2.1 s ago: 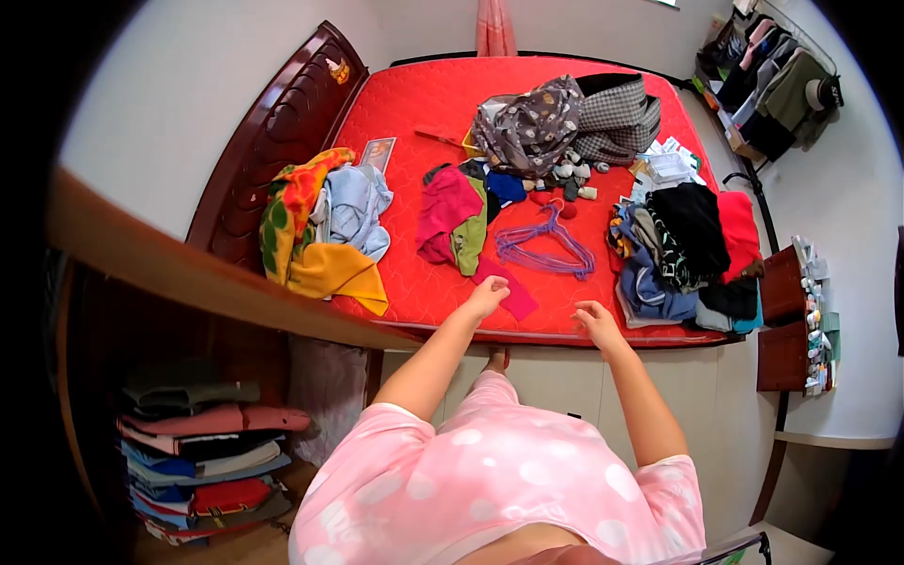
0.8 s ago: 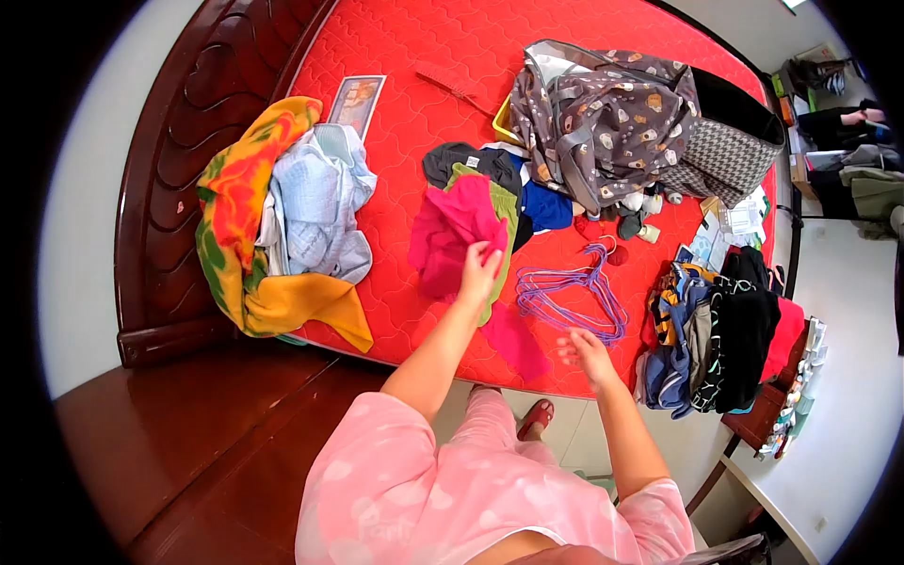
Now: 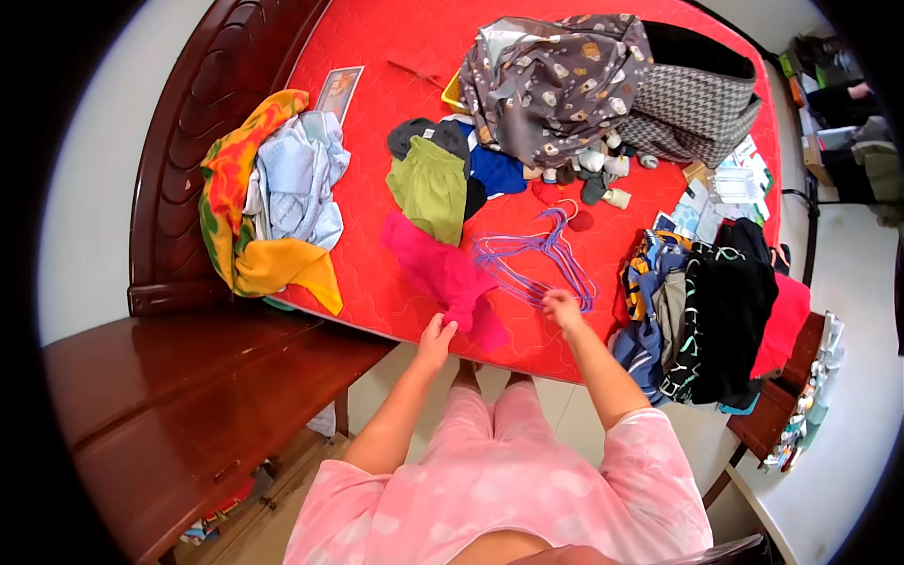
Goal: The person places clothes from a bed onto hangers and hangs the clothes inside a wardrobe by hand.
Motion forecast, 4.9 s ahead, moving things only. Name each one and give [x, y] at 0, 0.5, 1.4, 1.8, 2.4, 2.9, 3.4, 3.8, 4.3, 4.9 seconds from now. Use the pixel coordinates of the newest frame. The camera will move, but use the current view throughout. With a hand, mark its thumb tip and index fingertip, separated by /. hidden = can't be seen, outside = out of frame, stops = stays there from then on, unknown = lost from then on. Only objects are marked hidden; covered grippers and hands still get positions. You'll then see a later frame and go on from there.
magenta pants: [445, 275] [430, 281] [359, 514] outside outside outside outside outside outside outside
purple wire hanger: hidden [521, 266] [438, 426] [449, 554] outside outside outside outside outside outside
left hand: [455, 321]/[455, 323] [423, 345]/[426, 347] [317, 487]/[323, 484] [247, 559]/[254, 558] [296, 552]/[295, 551] outside outside outside outside outside
right hand: [543, 298]/[545, 295] [552, 261]/[554, 251] [425, 456]/[444, 442] [444, 553]/[464, 550] outside outside outside outside outside outside

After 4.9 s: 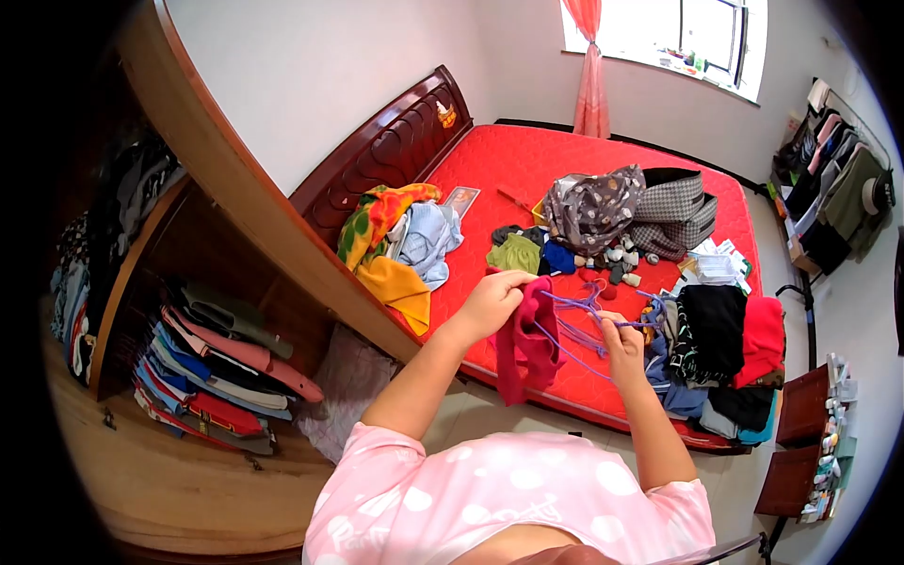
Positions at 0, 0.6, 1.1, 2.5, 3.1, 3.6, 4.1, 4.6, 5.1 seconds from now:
magenta pants: [528, 339] [524, 344] [531, 336] [523, 316] [515, 320] [523, 328] [536, 318] [539, 328] [571, 315]
purple wire hanger: [582, 325] [586, 310] [596, 270] [567, 246] [573, 243] [552, 251] [561, 255] [558, 240] [587, 230]
left hand: [526, 290]/[539, 280] [537, 296]/[538, 286] [529, 269]/[527, 260] [487, 259]/[485, 252] [490, 258]/[488, 253] [474, 264]/[473, 258] [486, 275]/[483, 269] [485, 270]/[484, 264] [498, 265]/[492, 267]
right hand: [605, 322]/[595, 318] [605, 301]/[596, 303] [593, 305]/[595, 288] [601, 309]/[608, 305] [582, 333]/[589, 336] [608, 323]/[611, 318] [636, 288]/[627, 267] [639, 270]/[644, 264] [665, 265]/[668, 245]

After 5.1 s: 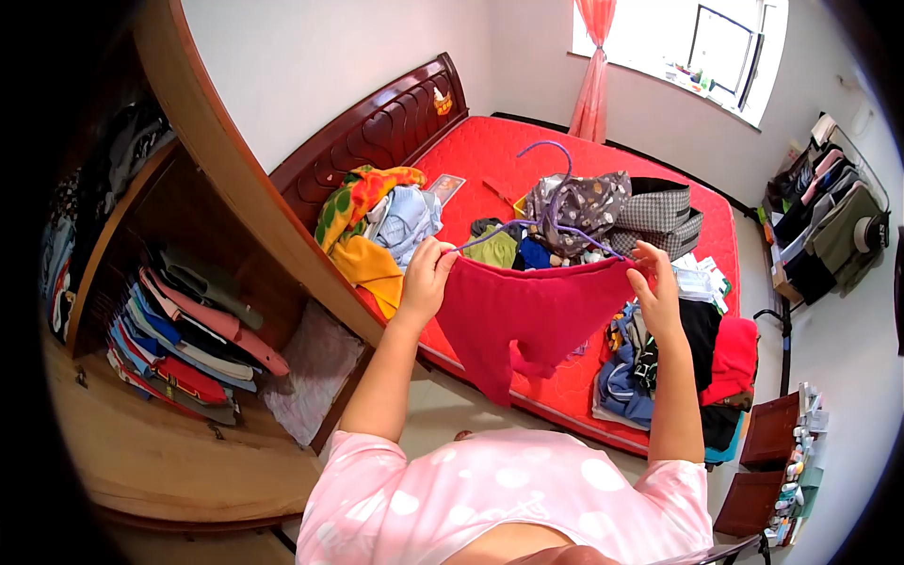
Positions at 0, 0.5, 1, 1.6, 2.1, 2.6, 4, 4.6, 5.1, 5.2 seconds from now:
magenta pants: [525, 311] [566, 326] [657, 385] [673, 382] [653, 376] [660, 373] [674, 364] stops
purple wire hanger: [551, 226] [621, 256] [768, 349] [742, 340] [693, 329] [693, 327] [699, 320] stops
purple wire hanger: hidden hidden hidden hidden hidden hidden [549, 310] [548, 311] [549, 284] [548, 276]
left hand: [456, 252]/[451, 254] [514, 309]/[508, 283] [573, 384]/[577, 383] [604, 387]/[610, 387] [612, 375]/[616, 375] [607, 350]/[610, 350] [499, 312]/[503, 312] [508, 317]/[512, 317] [505, 309]/[507, 309] [496, 300]/[498, 300]
right hand: [630, 271]/[636, 250] [682, 314]/[681, 318] [773, 432]/[768, 433] [757, 390]/[755, 396] [725, 348]/[726, 353] [727, 346]/[733, 342] [564, 325]/[564, 321] [569, 329]/[568, 327] [567, 302]/[563, 295] [564, 296]/[560, 293]

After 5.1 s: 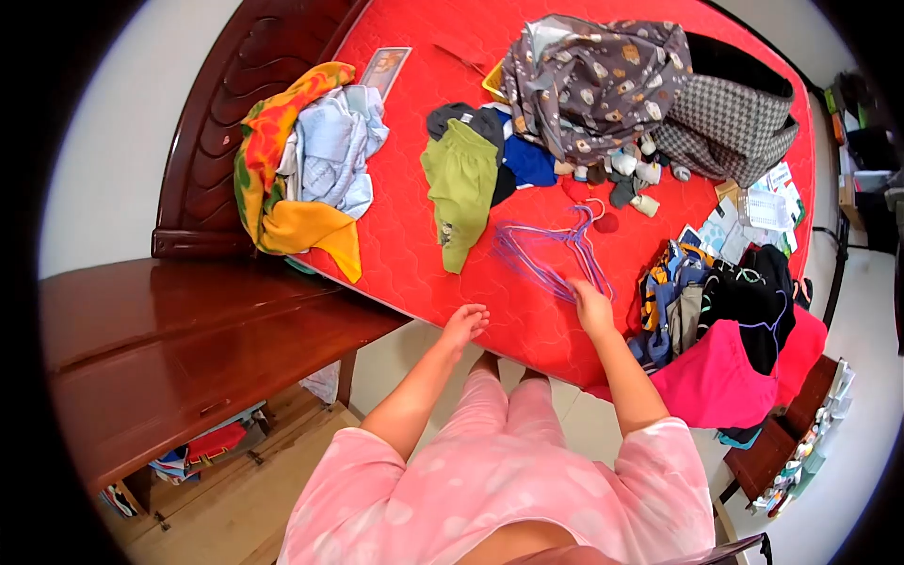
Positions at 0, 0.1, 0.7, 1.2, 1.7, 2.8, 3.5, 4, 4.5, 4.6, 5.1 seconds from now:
green shorts: [460, 186] [460, 186] [460, 186] [462, 173] [441, 175] [569, 427] [563, 406] [552, 350] [464, 299] [483, 300] [504, 311]
purple wire hanger: [548, 254] [543, 256] [474, 260] [506, 286] [505, 302] [682, 326] [732, 405] [711, 383] [614, 451] [623, 423] [610, 455]
left hand: [479, 313]/[483, 308] [464, 300]/[467, 293] [438, 223]/[439, 233] [467, 200]/[468, 197] [426, 182]/[443, 174] [496, 399]/[527, 381] [513, 329]/[504, 307] [443, 343]/[473, 311] [431, 291]/[465, 243] [430, 298]/[470, 242] [439, 310]/[490, 239]
right hand: [578, 292]/[572, 280] [570, 302]/[563, 296] [503, 265]/[503, 254] [542, 283]/[534, 287] [557, 283]/[545, 278] [590, 439]/[612, 431] [638, 500]/[660, 503] [668, 448]/[668, 426] [644, 518]/[644, 484] [646, 491]/[645, 456] [646, 523]/[649, 495]

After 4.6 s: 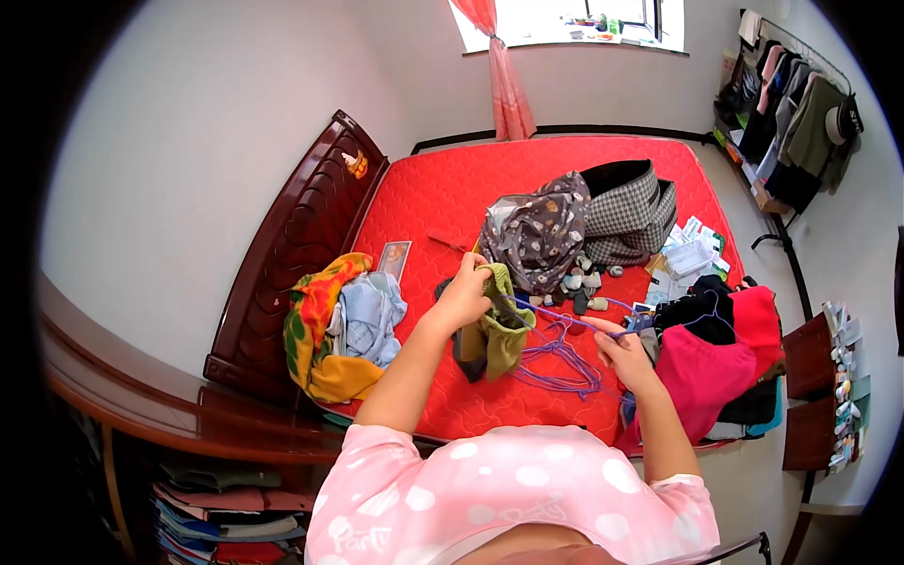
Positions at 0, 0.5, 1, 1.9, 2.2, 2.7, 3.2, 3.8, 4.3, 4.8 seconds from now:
green shorts: [501, 325] [512, 325] [522, 309] [533, 347] [532, 324] [511, 309] [520, 311] [508, 320] [502, 319] [519, 307]
purple wire hanger: [572, 319] [567, 321] [584, 316] [573, 275] [572, 277] [552, 234] [507, 246] [494, 266] [495, 268] [544, 224]
left hand: [481, 300]/[492, 276] [486, 301]/[498, 270] [545, 316]/[564, 306] [555, 295]/[554, 282] [531, 275]/[526, 265] [485, 242]/[490, 233] [454, 256]/[460, 248] [455, 275]/[457, 265] [455, 280]/[459, 270] [428, 274]/[431, 268]
right hand: [598, 334]/[586, 320] [603, 335]/[589, 319] [581, 319]/[573, 310] [585, 289]/[596, 280] [558, 317]/[565, 290] [542, 338]/[547, 312] [628, 307]/[619, 294] [597, 292]/[599, 264] [564, 298]/[570, 290] [603, 269]/[606, 269]

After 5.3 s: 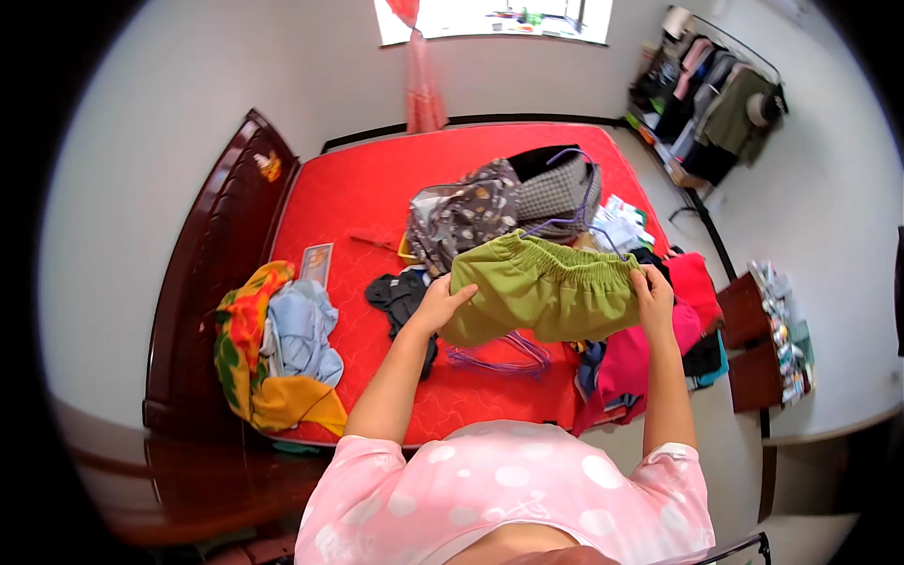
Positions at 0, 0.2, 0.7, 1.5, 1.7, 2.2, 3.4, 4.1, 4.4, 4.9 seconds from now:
green shorts: [541, 292] [582, 318] [654, 378] [641, 340] [635, 343] [638, 339] stops
purple wire hanger: [579, 223] [622, 261] [687, 319] [652, 287] [646, 293] [656, 284] [645, 281] stops
purple wire hanger: hidden hidden hidden hidden hidden hidden [479, 342] [446, 341] [461, 347] [490, 358]
left hand: [476, 287]/[475, 276] [522, 307]/[526, 297] [606, 366]/[609, 361] [619, 351]/[614, 348] [611, 347]/[608, 345] [523, 349]/[523, 348] [426, 372]/[429, 371] [409, 341]/[415, 348] [427, 336]/[429, 338] [420, 325]/[412, 322]
right hand: [635, 272]/[635, 273] [665, 307]/[667, 310] [725, 350]/[728, 354] [690, 297]/[690, 302] [682, 303]/[685, 307] [646, 291]/[647, 284] [498, 337]/[497, 334] [467, 333]/[464, 331] [471, 335]/[471, 341] [503, 343]/[502, 350]

